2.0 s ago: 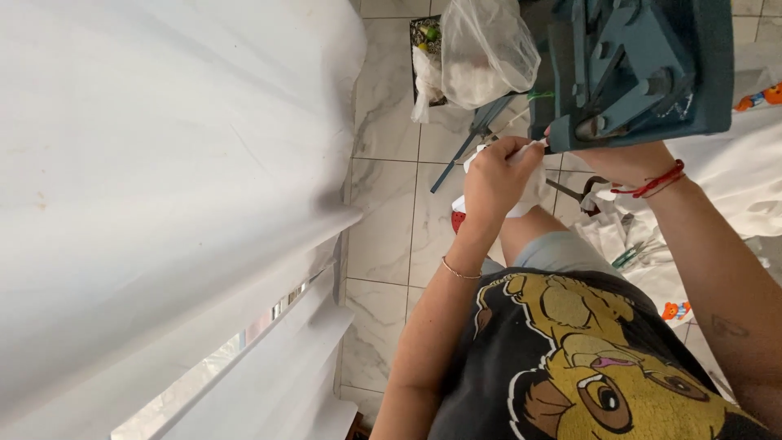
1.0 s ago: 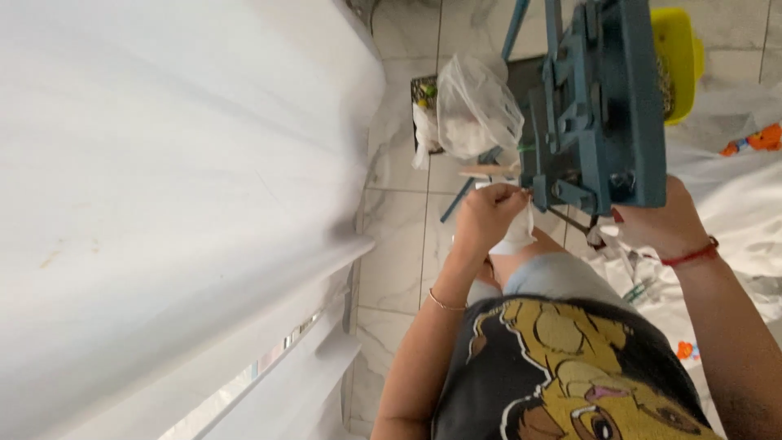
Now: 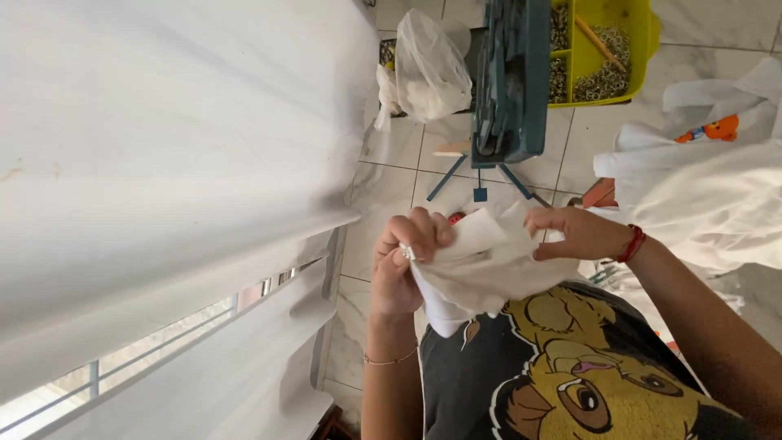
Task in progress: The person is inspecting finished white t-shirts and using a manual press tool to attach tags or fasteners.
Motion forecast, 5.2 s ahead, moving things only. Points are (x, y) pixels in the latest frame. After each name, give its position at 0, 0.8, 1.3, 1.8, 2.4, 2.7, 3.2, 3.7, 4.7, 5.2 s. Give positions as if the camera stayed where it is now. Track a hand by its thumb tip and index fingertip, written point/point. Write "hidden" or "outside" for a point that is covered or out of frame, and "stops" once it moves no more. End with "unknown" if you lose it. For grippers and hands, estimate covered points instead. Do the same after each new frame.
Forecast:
small white t-shirt: (483, 263) (490, 237) (463, 237) (454, 210) (448, 219) (443, 219) (441, 211) (445, 219) (481, 207) (481, 204)
left hand: (405, 248)/(416, 252) (461, 234)/(475, 235) (427, 207)/(462, 205) (478, 237)/(448, 202) (470, 236)/(453, 211) (464, 232)/(447, 204) (471, 220)/(445, 197) (460, 225)/(448, 200) (475, 177)/(477, 174) (472, 175)/(474, 176)
right hand: (527, 249)/(513, 223) (538, 150)/(546, 168) (540, 101)/(538, 100) (497, 160)/(487, 159) (578, 67)/(600, 61) (593, 65)/(602, 61) (517, 124)/(521, 126) (479, 216)/(472, 203) (489, 156)/(498, 151) (488, 162)/(495, 150)

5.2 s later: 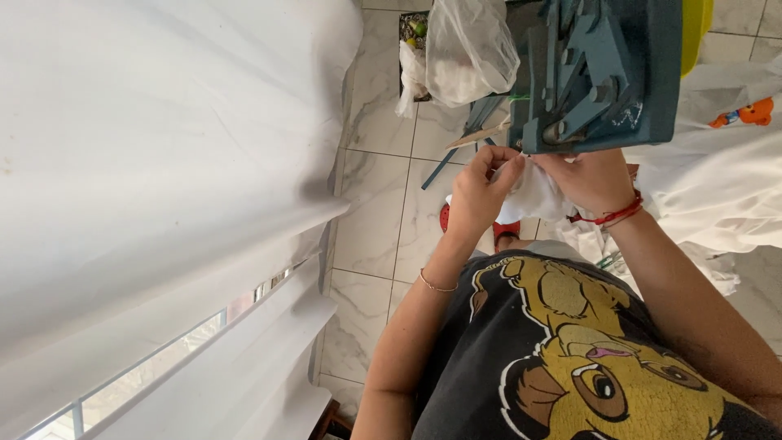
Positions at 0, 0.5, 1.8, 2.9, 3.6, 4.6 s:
small white t-shirt: (525, 193) (527, 183) (528, 184) (530, 183) (560, 197) (560, 230)
left hand: (518, 162)/(518, 163) (516, 151)/(514, 154) (516, 152)/(514, 160) (512, 152)/(506, 163) (527, 174)/(528, 178) (543, 217)/(533, 217)
right hand: (533, 147)/(540, 134) (524, 121)/(537, 126) (527, 144)/(535, 113) (570, 141)/(567, 138) (633, 88)/(616, 88) (594, 2)/outside

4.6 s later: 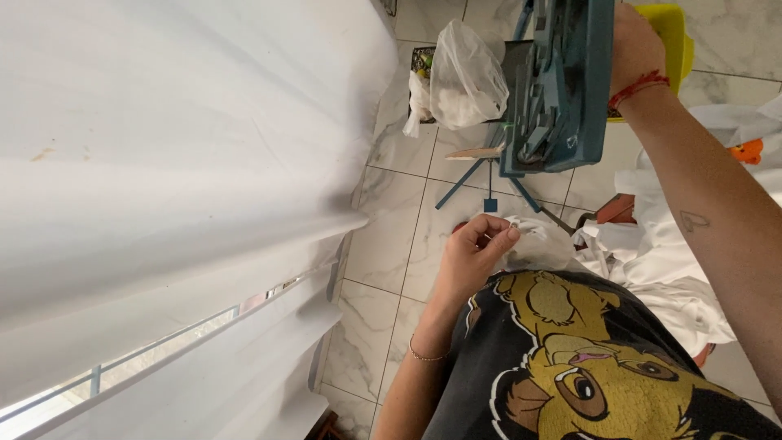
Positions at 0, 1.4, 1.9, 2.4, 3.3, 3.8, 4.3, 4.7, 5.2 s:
small white t-shirt: (535, 244) (530, 239) (537, 233) (526, 225) (517, 238) (677, 266) outside outside outside
left hand: (519, 231)/(512, 232) (510, 227)/(503, 229) (513, 220)/(510, 227) (506, 221)/(503, 226) (498, 234)/(494, 235) (641, 276)/(647, 252) outside outside (751, 184)/(759, 138)
right hand: (590, 48)/(604, 45) (527, 173)/(523, 171) (621, 81)/(621, 79) (609, 84)/(621, 84) (547, 180)/(546, 193) (701, 273)/(696, 273) outside outside (781, 258)/outside

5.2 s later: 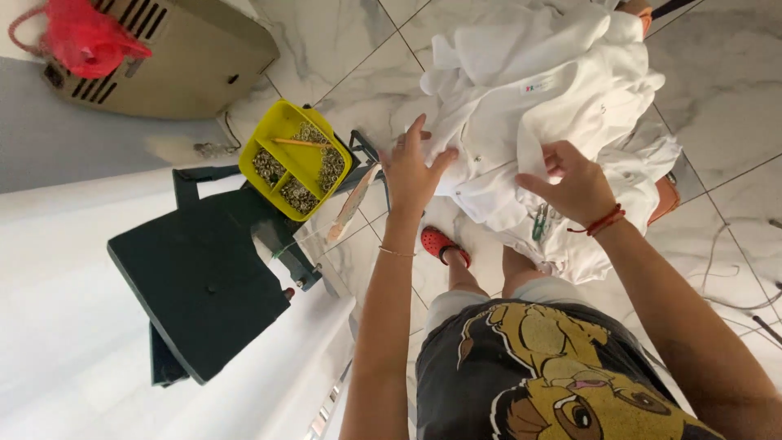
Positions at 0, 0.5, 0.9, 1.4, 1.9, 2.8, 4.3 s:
small white t-shirt: (532, 134) (550, 150) (523, 141) (528, 141) (527, 144) (518, 150) (516, 150)
left hand: (446, 152)/(417, 121) (541, 228)/(539, 216) (483, 177)/(498, 182) (520, 188)/(494, 169) (476, 179)/(470, 172) (485, 184)/(464, 175) (460, 170)/(455, 170)
right hand: (525, 175)/(543, 160) (652, 140)/(666, 131) (571, 196)/(559, 183) (585, 157)/(583, 153) (574, 152)/(578, 152) (549, 162)/(562, 158) (523, 207)/(559, 168)

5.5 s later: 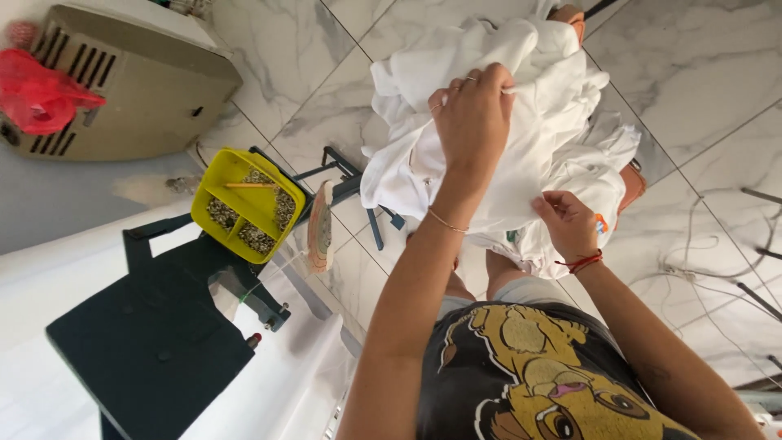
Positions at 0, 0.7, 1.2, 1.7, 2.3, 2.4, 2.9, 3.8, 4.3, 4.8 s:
small white t-shirt: (495, 153) (459, 153) (448, 154) (413, 226) (298, 406) (288, 410) (279, 365) (274, 361) (277, 363) (282, 406)
left hand: (509, 97)/(503, 91) (432, 199)/(423, 196) (422, 191)/(414, 188) (395, 278)/(396, 271) (270, 413)/(275, 390) (263, 414)/(270, 401) (243, 365)/(256, 360) (237, 347)/(250, 338) (240, 350)/(256, 342) (257, 409)/(244, 409)
right hand: (538, 200)/(542, 199) (463, 181)/(459, 174) (430, 184)/(430, 174) (427, 264)/(429, 246) (317, 378)/(315, 371) (302, 382)/(301, 377) (270, 333)/(282, 322) (254, 327)/(236, 287) (260, 322)/(248, 302) (293, 379)/(273, 362)

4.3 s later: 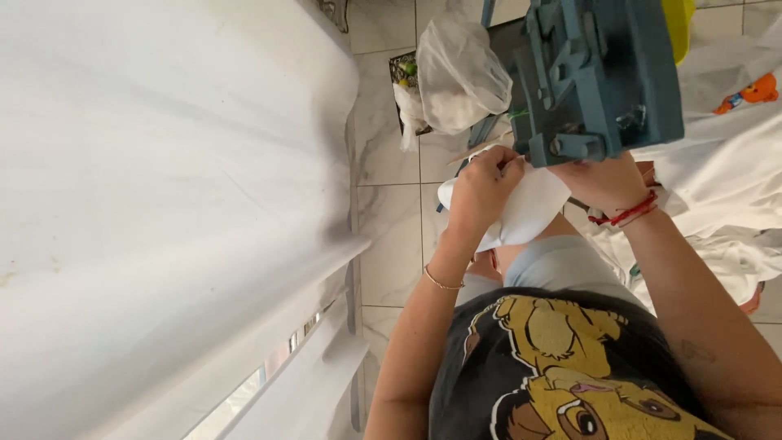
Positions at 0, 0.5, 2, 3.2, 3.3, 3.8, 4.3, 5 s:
small white t-shirt: (519, 205) (559, 242) outside outside outside outside outside outside
left hand: (515, 161)/(519, 168) (527, 226)/(522, 216) outside outside outside outside outside (770, 186)/(733, 175)
right hand: (549, 150)/(543, 125) (595, 223)/(577, 192) outside outside outside outside outside outside

